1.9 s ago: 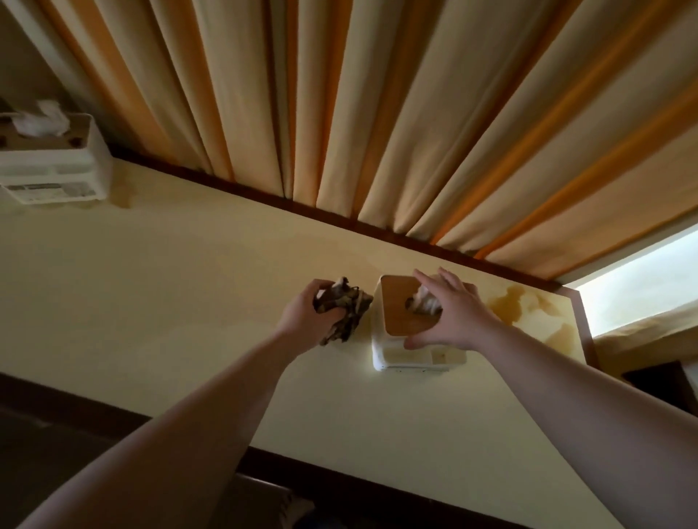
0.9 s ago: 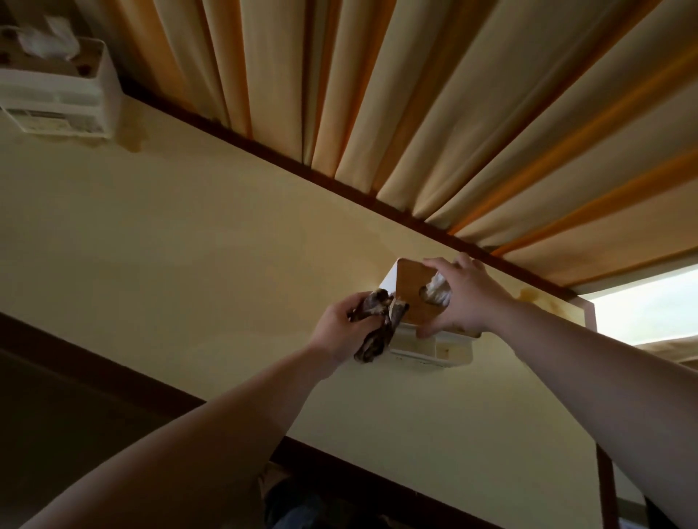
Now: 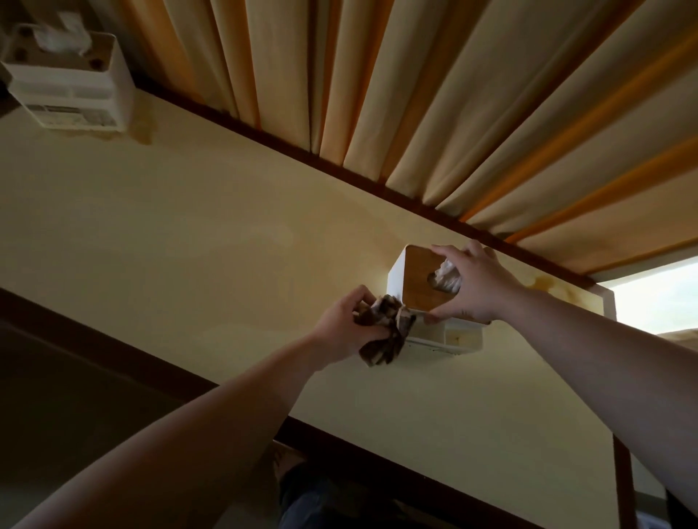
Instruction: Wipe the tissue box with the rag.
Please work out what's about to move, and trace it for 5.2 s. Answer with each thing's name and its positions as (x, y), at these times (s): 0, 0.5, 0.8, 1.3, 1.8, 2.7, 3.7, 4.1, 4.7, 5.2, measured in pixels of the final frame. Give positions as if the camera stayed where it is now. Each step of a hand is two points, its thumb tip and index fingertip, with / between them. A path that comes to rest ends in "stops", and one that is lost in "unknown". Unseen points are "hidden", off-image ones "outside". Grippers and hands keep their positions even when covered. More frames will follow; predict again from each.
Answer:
dark checkered rag: (385, 329) (394, 253) (381, 292) (387, 271) (380, 314) (386, 283) (383, 269) (373, 276) (379, 284) (390, 272)
left hand: (385, 331)/(373, 314) (400, 241)/(396, 228) (379, 294)/(382, 277) (392, 255)/(388, 244) (377, 312)/(370, 299) (379, 279)/(377, 267) (380, 252)/(376, 241) (370, 267)/(366, 257) (378, 270)/(377, 259) (393, 261)/(395, 250)
right hand: (421, 320)/(432, 243) (419, 314)/(438, 241) (419, 314)/(436, 240) (424, 326)/(433, 247) (423, 324)/(432, 245) (423, 324)/(432, 245) (435, 340)/(423, 255) (397, 305)/(475, 250) (418, 349)/(448, 246) (419, 355)/(434, 249)

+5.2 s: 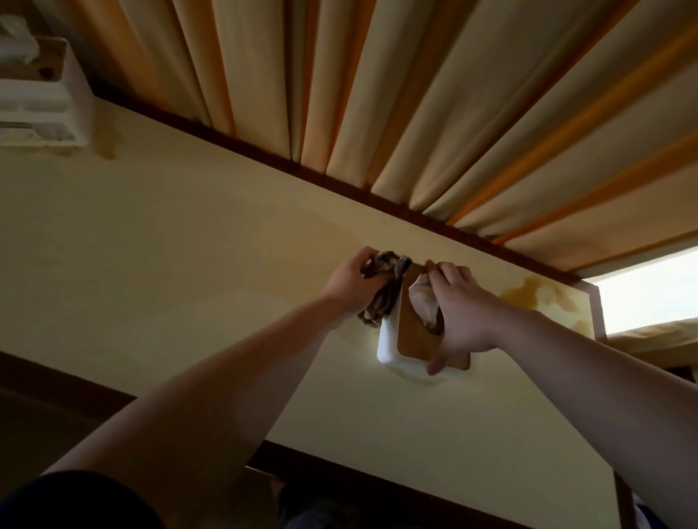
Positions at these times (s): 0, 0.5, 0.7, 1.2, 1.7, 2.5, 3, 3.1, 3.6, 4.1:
dark checkered rag: (383, 286) (382, 333) (387, 290) (376, 329) (383, 288) (381, 289) (375, 336) (374, 343) (381, 285) (375, 347)
left hand: (385, 274)/(387, 263) (381, 333)/(382, 316) (392, 272)/(391, 263) (374, 325)/(375, 310) (389, 270)/(385, 263) (392, 265)/(388, 259) (376, 335)/(372, 319) (376, 339)/(373, 322) (390, 262)/(384, 259) (376, 334)/(368, 325)

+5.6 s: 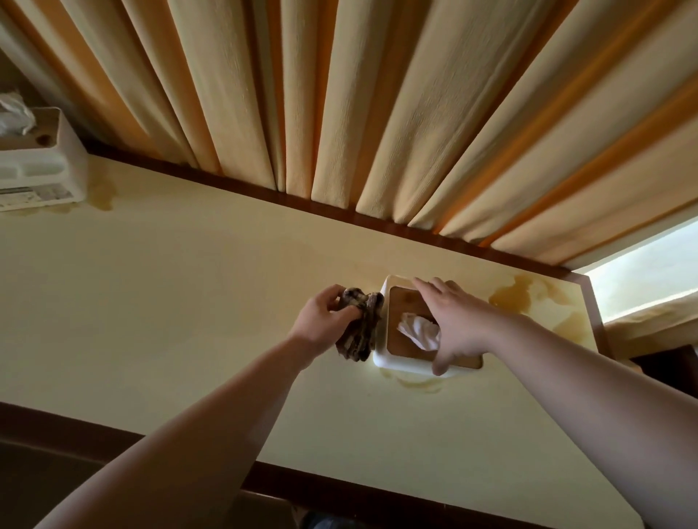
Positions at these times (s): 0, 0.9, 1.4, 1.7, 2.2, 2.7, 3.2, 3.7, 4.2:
dark checkered rag: (359, 323) (365, 347) (371, 301) (368, 313) (369, 322) (365, 325) (373, 319) (368, 316) (372, 330)
left hand: (359, 309)/(359, 305) (365, 338)/(361, 324) (373, 279)/(371, 274) (367, 298)/(364, 291) (373, 306)/(369, 298) (368, 311)/(363, 302) (375, 302)/(371, 299) (369, 300)/(364, 298) (372, 312)/(366, 308)

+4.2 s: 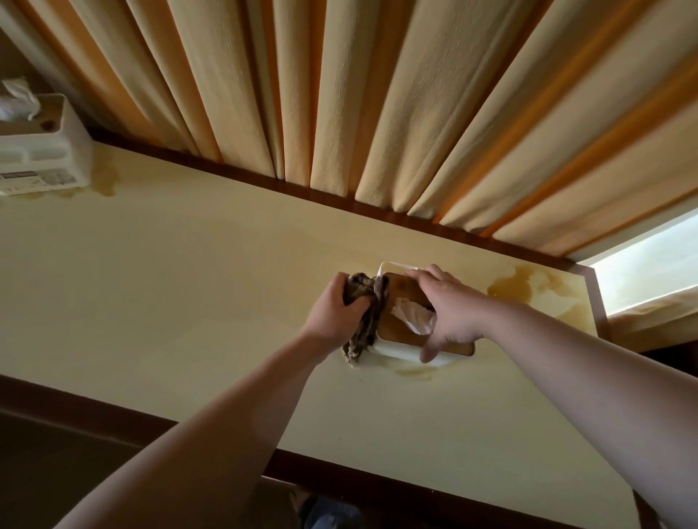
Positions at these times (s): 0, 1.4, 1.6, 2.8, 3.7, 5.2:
white tissue box with wooden lid: (422, 314) (410, 327) (408, 326) (409, 324) (409, 325) (415, 322)
dark checkered rag: (364, 315) (342, 308) (347, 310) (351, 308) (351, 319) (351, 331)
left hand: (364, 297)/(359, 293) (335, 293)/(333, 283) (340, 298)/(342, 282) (345, 304)/(345, 290) (341, 316)/(342, 303) (341, 337)/(350, 317)
right hand: (417, 365)/(407, 270) (407, 376)/(416, 256) (416, 382)/(408, 261) (414, 382)/(402, 259) (411, 385)/(401, 261) (410, 377)/(406, 260)

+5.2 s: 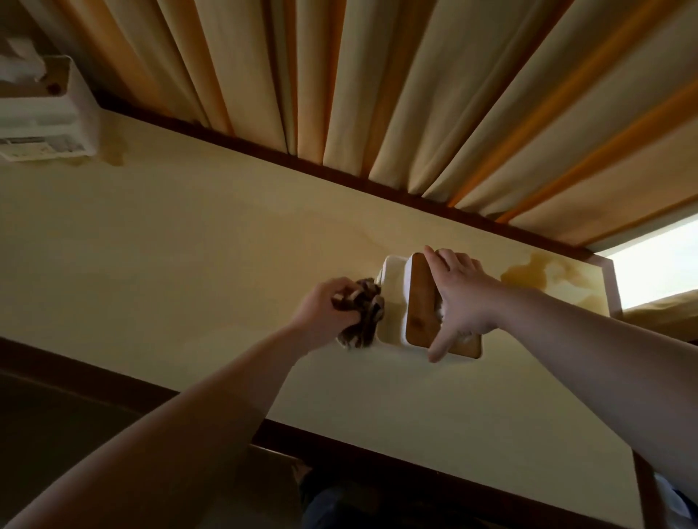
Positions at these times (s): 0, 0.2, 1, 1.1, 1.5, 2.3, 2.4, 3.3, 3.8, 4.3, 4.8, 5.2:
white tissue box with wooden lid: (429, 307) (428, 307) (430, 292) (433, 292) (453, 294) (441, 280) (441, 279) (416, 216) (363, 204) (335, 205) stops
dark checkered rag: (361, 313) (362, 337) (367, 340) (375, 353) (374, 364) stops
left hand: (352, 318)/(361, 299) (352, 347)/(361, 323) (360, 354)/(369, 329) (371, 367)/(381, 342) (400, 326)/(394, 301) (421, 287)/(397, 235) (420, 291)/(393, 229) (402, 254)/(380, 177) (346, 241)/(330, 178) (321, 244)/(297, 183) (325, 289)/(301, 255) (322, 266)/(295, 208)
right hand: (422, 361)/(422, 242) (423, 362)/(423, 242) (414, 336)/(438, 230) (419, 335)/(438, 229) (435, 341)/(459, 243) (483, 298)/(526, 254) (491, 294)/(524, 266) (414, 263)/(460, 191) (374, 250)/(408, 180) (353, 249)/(382, 180) (373, 293)/(393, 257) (353, 267)/(386, 206)

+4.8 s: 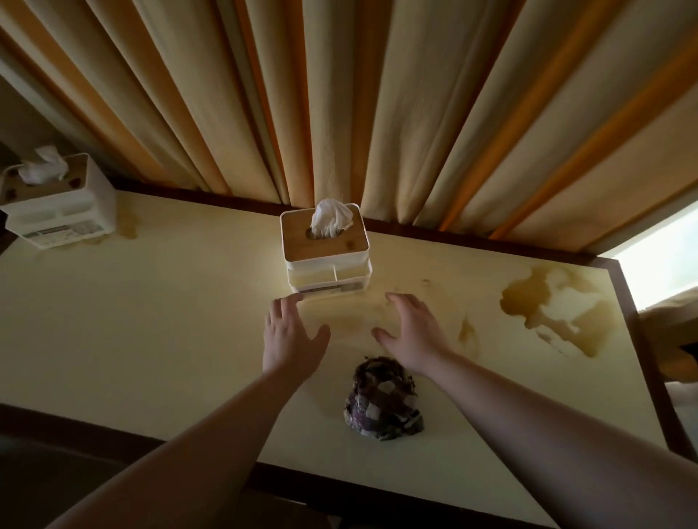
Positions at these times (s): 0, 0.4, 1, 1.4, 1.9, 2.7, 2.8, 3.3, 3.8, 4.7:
white tissue box with wooden lid: (326, 251) (328, 252) (326, 263) (322, 278) (328, 278) (328, 278) (329, 277) (312, 276) (309, 277) (315, 273)
dark checkered rag: (383, 399) (383, 399) (383, 399) (383, 399) (383, 399) (366, 396) (366, 392) (370, 277) (348, 279) (371, 272)
left hand: (326, 329)/(300, 300) (319, 308)/(288, 258) (297, 276)/(270, 237) (304, 288)/(278, 251) (310, 293)/(281, 253) (301, 291)/(292, 269) (298, 287)/(298, 263) (288, 298)/(349, 226) (307, 295)/(360, 223) (313, 297)/(360, 222)
right hand: (372, 328)/(388, 289) (350, 305)/(373, 243) (345, 264)/(362, 216) (342, 262)/(351, 225) (375, 324)/(381, 290) (372, 409)/(361, 378) (374, 403)/(363, 376) (368, 280)/(386, 250) (337, 280)/(359, 266) (375, 259)/(373, 254)

